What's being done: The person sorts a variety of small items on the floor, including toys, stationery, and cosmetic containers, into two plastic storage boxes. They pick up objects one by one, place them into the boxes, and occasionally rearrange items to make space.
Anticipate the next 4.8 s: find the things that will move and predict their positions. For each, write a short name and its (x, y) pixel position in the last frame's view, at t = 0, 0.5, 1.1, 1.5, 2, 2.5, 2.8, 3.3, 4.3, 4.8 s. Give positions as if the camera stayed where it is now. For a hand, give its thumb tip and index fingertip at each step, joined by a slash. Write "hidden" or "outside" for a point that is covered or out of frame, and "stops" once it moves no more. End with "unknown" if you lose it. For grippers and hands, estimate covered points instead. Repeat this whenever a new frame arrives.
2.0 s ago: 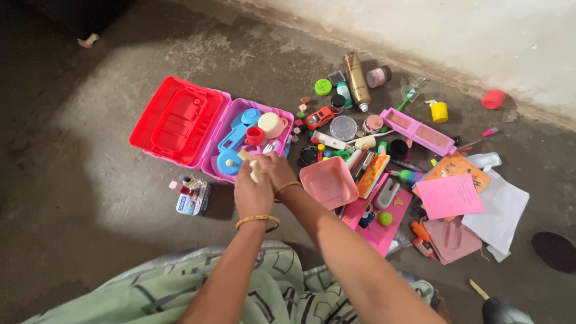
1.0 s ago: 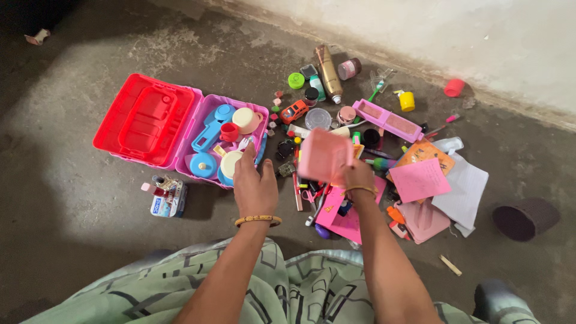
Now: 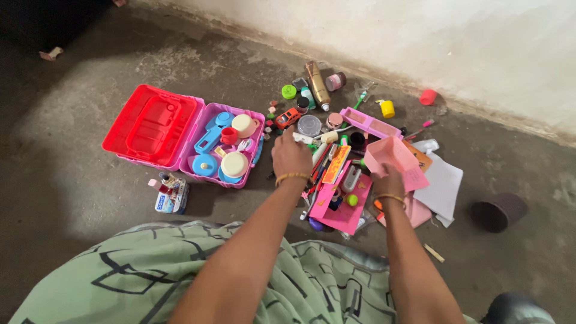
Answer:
small glass nail polish bottle: (279, 156) (279, 156) (273, 158) (270, 158) (265, 169) (197, 167) (156, 193) (157, 189) (157, 197) (157, 197)
left hand: (300, 144)/(292, 127) (306, 126)/(314, 121) (272, 170)/(277, 160) (270, 167)/(270, 163) (260, 161)/(260, 162) (184, 164)/(183, 168) (150, 190)/(147, 191) (161, 179)/(148, 181) (295, 165)/(296, 165) (284, 176)/(284, 174)
right hand: (375, 173)/(384, 166) (358, 200)/(368, 185) (363, 214)/(359, 189) (359, 217)/(356, 187) (362, 204)/(360, 189) (360, 220)/(357, 187) (362, 219)/(358, 187) (367, 219)/(363, 188) (367, 205)/(364, 191) (365, 203)/(362, 184)

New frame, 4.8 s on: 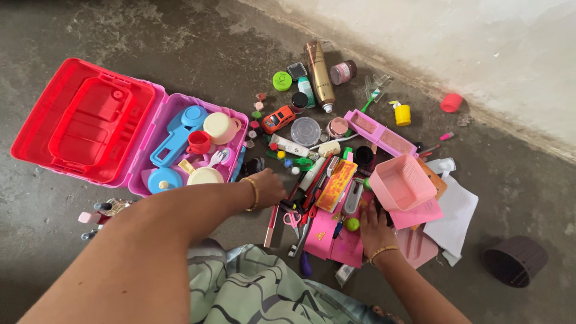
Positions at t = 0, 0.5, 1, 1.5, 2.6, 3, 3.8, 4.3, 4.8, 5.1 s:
yellow and black highlighter: hidden (286, 184) (283, 185) hidden (256, 184) stops
strip of primary-colour paint pots: (281, 155) (281, 155) (281, 155) (281, 155) (278, 171) (263, 90) (215, 64) (216, 69) stops
strip of pastel paint pots: (256, 119) (256, 119) (256, 119) (256, 119) (256, 119) (256, 119) (256, 119) (257, 120) (256, 129) (244, 105)
green plastic strip: (301, 163) (301, 163) (301, 163) (301, 163) (298, 163) (290, 116) (273, 105) stops
pink lip gloss tube: (271, 226) (271, 226) (271, 226) (279, 204) stops
left hand: (274, 200)/(273, 196) (273, 190)/(281, 177) (269, 221)/(271, 219) (272, 187)/(275, 182) (255, 152)/(256, 149) (232, 98)/(231, 96) (202, 79)/(198, 74) (260, 108)/(251, 109) (254, 120)/(247, 119) (237, 98)/(232, 99)
right hand: (367, 231)/(365, 207) (368, 234)/(365, 205) (365, 233)/(364, 209) (368, 233)/(366, 209) (367, 227)/(366, 210) (366, 226)/(366, 207) (362, 207)/(362, 195) (364, 223)/(362, 201) (365, 199)/(363, 198) (319, 179)/(318, 147)

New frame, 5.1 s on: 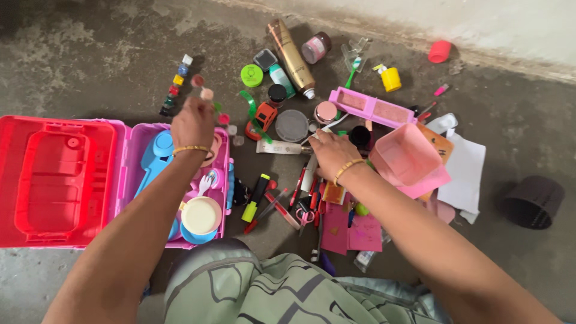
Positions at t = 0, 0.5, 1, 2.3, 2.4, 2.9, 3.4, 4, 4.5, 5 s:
strip of pastel paint pots: (219, 111) (175, 94) (175, 94) (143, 60) stops
gold spray can: (291, 58) (291, 58) (291, 58) (291, 58) (291, 58) (291, 58) (287, 43) (333, 60) (315, 57) (314, 64)
black spray can cap: (360, 136) (360, 136) (360, 136) (360, 136) (360, 136) (362, 126) (387, 103) (401, 57) (331, 35) (327, 40)
left hand: (208, 105)/(204, 108) (162, 90)/(164, 100) (163, 88)/(157, 95) (171, 76)/(142, 57) (202, 89)/(183, 65) (225, 107)/(218, 85) (299, 72)/(308, 59) (328, 71)/(333, 36) (320, 69)/(309, 30) (319, 77)/(311, 40)
right hand: (320, 171)/(311, 137) (306, 181)/(297, 131) (307, 182)/(299, 133) (305, 179)/(296, 130) (307, 172)/(297, 133) (354, 127)/(355, 109) (390, 108)/(388, 101) (392, 70)/(396, 42) (316, 54)/(339, 2) (312, 0)/outside

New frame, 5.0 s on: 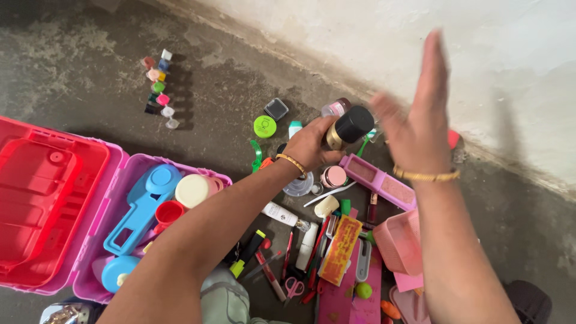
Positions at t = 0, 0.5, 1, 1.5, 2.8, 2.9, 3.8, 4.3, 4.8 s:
gold spray can: (335, 138) (332, 139) (330, 142) (305, 37) (297, 47) stops
black spray can cap: (355, 123) (343, 132) (345, 131) (315, 10) stops
jar with brown lid: (336, 109) (336, 109) (336, 109) (336, 109) (344, 105) (347, 102) (309, 82) (304, 83) (304, 83)
black square compact: (276, 109) (276, 109) (276, 109) (276, 109) (276, 109) (276, 109) (276, 109) (296, 128) (314, 146)
small jar with black lid: (282, 149) (282, 149) (282, 149) (282, 149) (282, 149) (282, 149) (282, 149) (282, 149) (294, 167)
round lime green jar: (265, 126) (265, 126) (265, 126) (265, 126) (265, 126) (265, 126) (265, 126) (273, 143) (282, 160)
small teal bottle: (295, 129) (295, 129) (295, 129) (295, 129) (295, 129) (295, 129) (295, 129) (295, 129) (327, 156)
orange toy car: (266, 164) (266, 164) (266, 164) (266, 164) (266, 164) (266, 164) (266, 164) (266, 164) (254, 173)
round clear plastic container: (299, 184) (299, 184) (299, 184) (299, 184) (299, 184) (299, 184) (299, 184) (299, 184) (293, 200)
left hand: (342, 157)/(340, 121) (339, 158)/(335, 121) (338, 160)/(335, 124) (326, 51)/(300, 16) (345, 113)/(346, 82) (349, 117)/(355, 91) (312, 95)/(307, 83) (299, 98)/(289, 77) (316, 169)/(312, 149)
right hand: (367, 109)/(426, 47) (325, 92)/(341, 64) (390, 80)/(372, 68) (328, 184)/(338, 161) stops

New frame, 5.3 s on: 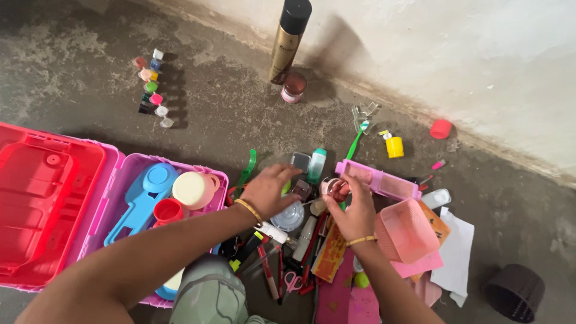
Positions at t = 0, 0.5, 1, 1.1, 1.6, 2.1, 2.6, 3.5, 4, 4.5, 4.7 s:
small jar with pink lid: (334, 189) (304, 165) (276, 98) (279, 97) (274, 93) (272, 99) stops
black square compact: (301, 162) (301, 162) (301, 162) (301, 162) (301, 162) (301, 162) (301, 162) (302, 173) (299, 157) (272, 137) (260, 123)
orange toy car: (236, 193) (244, 195) (254, 197) stops
left hand: (297, 198)/(299, 169) (308, 180)/(302, 150) (285, 112)/(271, 88) (287, 110)/(274, 87) (278, 101)/(261, 79) (291, 165)/(292, 142) (297, 181)/(302, 147) (300, 186)/(304, 166) (304, 157)/(291, 153) (272, 131)/(262, 134) (257, 115)/(248, 122)
right hand: (327, 199)/(343, 176) (317, 190)/(333, 169) (311, 207)/(324, 187) (311, 207)/(323, 187) (312, 205)/(324, 185) (310, 206)/(322, 187) stops

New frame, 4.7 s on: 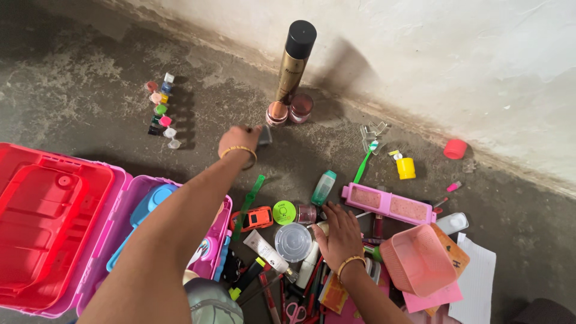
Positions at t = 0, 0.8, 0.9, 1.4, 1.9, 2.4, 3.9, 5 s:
black square compact: (263, 136) (256, 107) stops
small jar with black lid: (307, 213) (307, 213) (307, 213) (312, 215) (285, 115) (285, 98) (280, 102) (280, 102)
round lime green jar: (284, 212) (284, 212) (284, 212) (284, 212) (284, 212) (284, 212) (325, 108) (305, 99)
left hand: (260, 128)/(250, 134) (289, 165)/(289, 154) (302, 203)/(304, 184) (308, 228)/(309, 202) (290, 123)/(283, 108) (290, 113)/(276, 87) (328, 117)/(322, 97) (340, 164)/(333, 149)

